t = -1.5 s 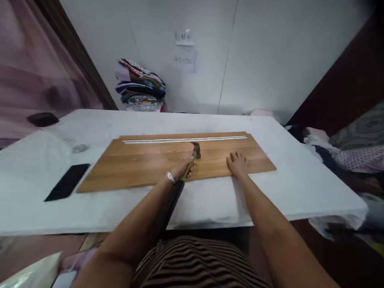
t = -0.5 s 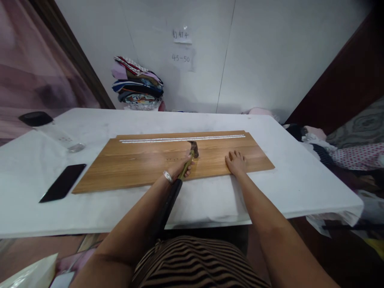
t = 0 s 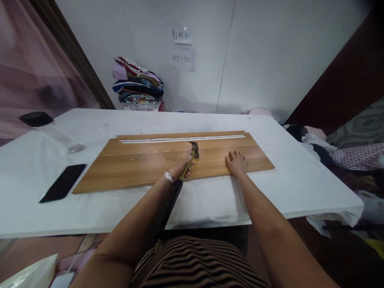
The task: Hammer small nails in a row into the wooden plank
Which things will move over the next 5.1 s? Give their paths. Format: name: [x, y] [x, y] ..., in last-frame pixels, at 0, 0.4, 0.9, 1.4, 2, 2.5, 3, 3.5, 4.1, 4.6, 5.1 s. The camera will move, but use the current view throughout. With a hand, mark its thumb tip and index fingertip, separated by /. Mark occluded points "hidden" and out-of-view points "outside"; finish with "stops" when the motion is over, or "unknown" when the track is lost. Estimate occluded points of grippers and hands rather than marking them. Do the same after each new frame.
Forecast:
claw hammer with yellow and black handle: [179, 182] [178, 182] [178, 182] [176, 182] [178, 182] [179, 182] [179, 182] [179, 182] [180, 183] [184, 178] [213, 183]
left hand: [191, 156]/[194, 164] [192, 155]/[193, 164] [192, 155]/[193, 165] [190, 156]/[191, 164] [192, 156]/[193, 165] [192, 156]/[194, 165] [192, 156]/[193, 165] [192, 156]/[194, 165] [192, 157]/[194, 165] [194, 150]/[196, 158] [214, 160]/[212, 164]
right hand: [227, 156]/[229, 153] [227, 156]/[229, 153] [227, 156]/[229, 153] [227, 156]/[229, 153] [227, 156]/[229, 153] [227, 156]/[229, 153] [227, 156]/[229, 153] [227, 156]/[229, 153] [227, 157]/[229, 153] [227, 157]/[228, 153] [211, 172]/[212, 164]

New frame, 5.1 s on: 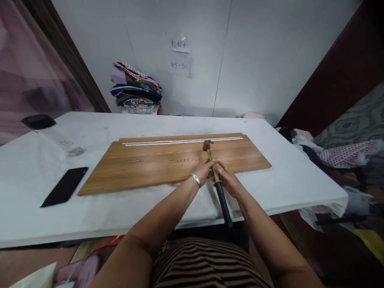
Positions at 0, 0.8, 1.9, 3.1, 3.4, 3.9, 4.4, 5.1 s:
claw hammer with yellow and black handle: [217, 181] [217, 186] [210, 187] [210, 187] [211, 186] [211, 186] [209, 186] [205, 186]
left hand: [217, 159]/[215, 163] [174, 157]/[173, 153] [170, 157]/[167, 156] stops
right hand: [216, 170]/[215, 163] [206, 170]/[206, 167] [198, 172]/[201, 169] [198, 171]/[201, 169] [200, 171]/[203, 168] [199, 171]/[202, 169] [197, 172]/[200, 169] [193, 172]/[196, 169]

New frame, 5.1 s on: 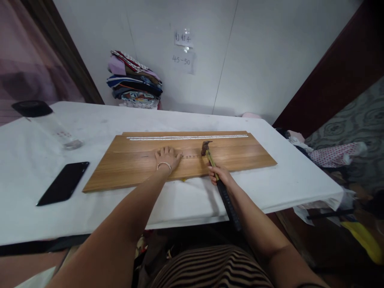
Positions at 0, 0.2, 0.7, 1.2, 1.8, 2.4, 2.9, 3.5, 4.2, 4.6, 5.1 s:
left hand: [180, 153]/[174, 151] [180, 153]/[174, 151] [180, 153]/[174, 152] [180, 153]/[174, 152] [180, 153]/[174, 151] [180, 153]/[174, 151] [181, 153]/[174, 151] [181, 153]/[174, 151] [175, 153]/[174, 151] [174, 153]/[175, 153] [151, 156]/[153, 154]

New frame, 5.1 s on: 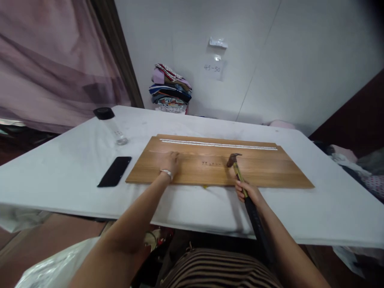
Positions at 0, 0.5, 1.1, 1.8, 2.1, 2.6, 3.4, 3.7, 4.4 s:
claw hammer with yellow and black handle: [247, 198] [258, 196] [260, 184] [263, 182] [262, 182] [263, 182] [261, 182] stops
small metal nail: [174, 158] [175, 158] hidden hidden hidden hidden [235, 161] stops
left hand: [178, 157]/[180, 155] [173, 157]/[172, 160] [171, 165]/[171, 168] unknown
right hand: [236, 181]/[234, 178] [249, 177]/[244, 173] [253, 168]/[248, 166] [259, 167]/[252, 164] [258, 167]/[251, 164] [257, 167]/[252, 165] stops

